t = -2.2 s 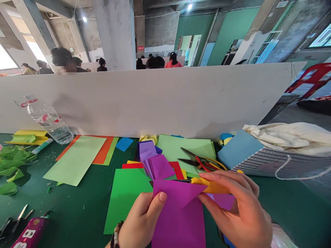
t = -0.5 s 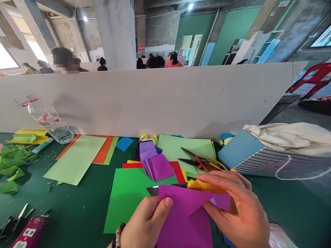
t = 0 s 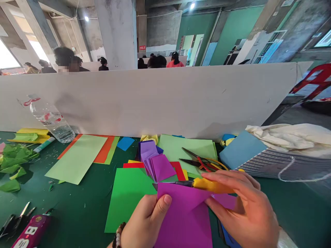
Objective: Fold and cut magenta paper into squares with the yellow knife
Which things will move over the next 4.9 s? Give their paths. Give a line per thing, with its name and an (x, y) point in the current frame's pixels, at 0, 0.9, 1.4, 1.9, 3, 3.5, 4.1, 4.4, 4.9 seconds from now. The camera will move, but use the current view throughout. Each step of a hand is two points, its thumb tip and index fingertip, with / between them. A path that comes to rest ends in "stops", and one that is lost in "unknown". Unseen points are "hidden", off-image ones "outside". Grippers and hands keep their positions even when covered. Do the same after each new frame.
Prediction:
yellow utility knife: (202, 184) (197, 185) (214, 166) hidden (181, 191) stops
magenta paper sheet: (183, 222) (186, 224) (178, 220) (170, 212) (163, 238) stops
small magenta paper square: hidden hidden hidden hidden hidden (209, 209) (203, 195) (206, 197) (217, 209)
left hand: (169, 195)/(158, 216) (172, 196)/(160, 217) (169, 191)/(160, 207) (167, 188)/(165, 186) (160, 175)/(154, 163) (170, 198)/(167, 183) (172, 193)/(166, 185) (176, 205)/(173, 173) (190, 222)/(179, 186)
right hand: (202, 189)/(208, 179) (201, 190)/(206, 183) (212, 174)/(219, 163) unknown

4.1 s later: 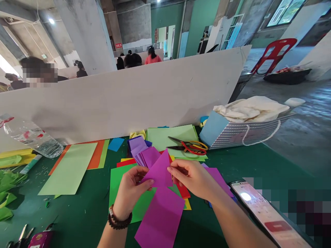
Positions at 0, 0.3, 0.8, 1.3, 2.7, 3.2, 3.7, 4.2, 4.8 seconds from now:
magenta paper sheet: (161, 218) (161, 218) (161, 218) (161, 218) (161, 218) (161, 218) (161, 218) (161, 218) (164, 231)
small magenta paper square: (160, 173) (160, 174) (161, 180) (160, 177) hidden (147, 160) stops
left hand: (156, 180)/(152, 174) (161, 189)/(155, 163) (171, 199)/(162, 172) (150, 171)/(155, 173) (100, 165)/(102, 159) (111, 164)/(114, 161) (132, 151)/(132, 148) (150, 215)/(147, 200) (140, 233)/(144, 224)
right hand: (167, 168)/(173, 178) (168, 165)/(174, 176) (169, 176)/(165, 176) (174, 172)/(186, 180) unknown

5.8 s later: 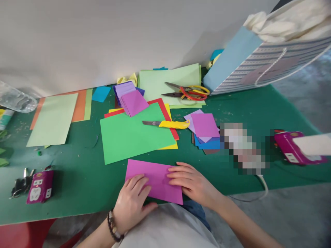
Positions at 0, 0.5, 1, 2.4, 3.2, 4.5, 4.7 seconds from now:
magenta paper sheet: (155, 180) (149, 171) (145, 168) (147, 169) (146, 167) (147, 164) (147, 163)
left hand: (157, 202)/(153, 188) (158, 188)/(159, 169) (150, 183)/(163, 177) (153, 184)/(160, 175) (154, 182)/(158, 170) (155, 179)/(158, 171) (156, 180)/(158, 170)
right hand: (177, 183)/(169, 184) (165, 174)/(163, 158) (169, 178)/(168, 165) (165, 183)/(159, 171) (167, 177)/(159, 165) (168, 172)/(163, 162) (167, 172)/(162, 162)

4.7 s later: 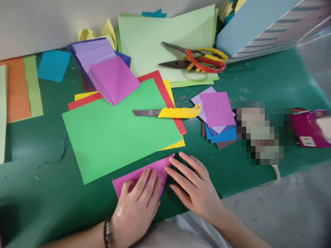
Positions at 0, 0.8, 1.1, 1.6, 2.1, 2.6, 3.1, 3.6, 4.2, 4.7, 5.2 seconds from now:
right hand: (173, 182)/(165, 170) (174, 177)/(166, 166) (175, 176)/(166, 166) (176, 177)/(167, 167) (177, 172)/(171, 160) (183, 170)/(182, 154) (176, 172)/(166, 163) (176, 172)/(166, 164) (175, 171)/(166, 164) (179, 169)/(171, 158) (183, 164)/(179, 157)

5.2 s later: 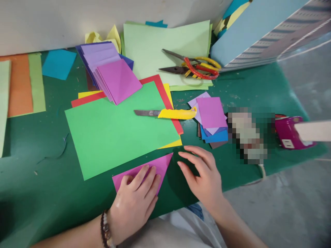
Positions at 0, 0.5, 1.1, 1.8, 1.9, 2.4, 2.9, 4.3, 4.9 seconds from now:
left hand: (157, 195)/(161, 177) (158, 196)/(161, 177) (156, 194)/(161, 178) (151, 192)/(157, 178) (151, 191)/(157, 176) (158, 196)/(159, 174) (158, 196)/(158, 175) (157, 195)/(159, 175) (149, 197)/(159, 175)
right hand: (180, 161)/(177, 154) (170, 155)/(168, 156) (168, 168)/(163, 168) (162, 192)/(157, 191) (160, 198)/(155, 196) (172, 177)/(167, 177) (165, 177)/(169, 183) (173, 158)/(172, 161) (163, 188)/(161, 190)

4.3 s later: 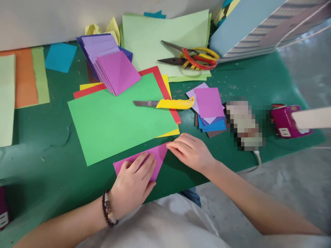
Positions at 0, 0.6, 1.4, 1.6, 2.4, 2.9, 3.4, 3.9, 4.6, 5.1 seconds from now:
magenta paper sheet: (143, 161) (144, 161) (143, 160) (144, 160) (144, 161) (144, 161) (144, 161) (144, 161) (149, 192) (151, 203)
left hand: (155, 180)/(157, 161) (147, 181)/(157, 162) (153, 180)/(156, 161) (153, 180)/(157, 161) (152, 180)/(158, 162) (146, 178)/(157, 162) (147, 179)/(157, 162) (149, 178)/(157, 163) (148, 177)/(152, 171) (152, 190)/(154, 197)
right hand: (170, 145)/(169, 148) (160, 173)/(158, 175) (177, 142)/(175, 142) (172, 144)/(170, 145) (170, 147)/(167, 150) (162, 171)/(160, 173) (160, 181)/(160, 184) (173, 172)/(168, 167) (177, 175)/(180, 166) (186, 179)/(180, 180)

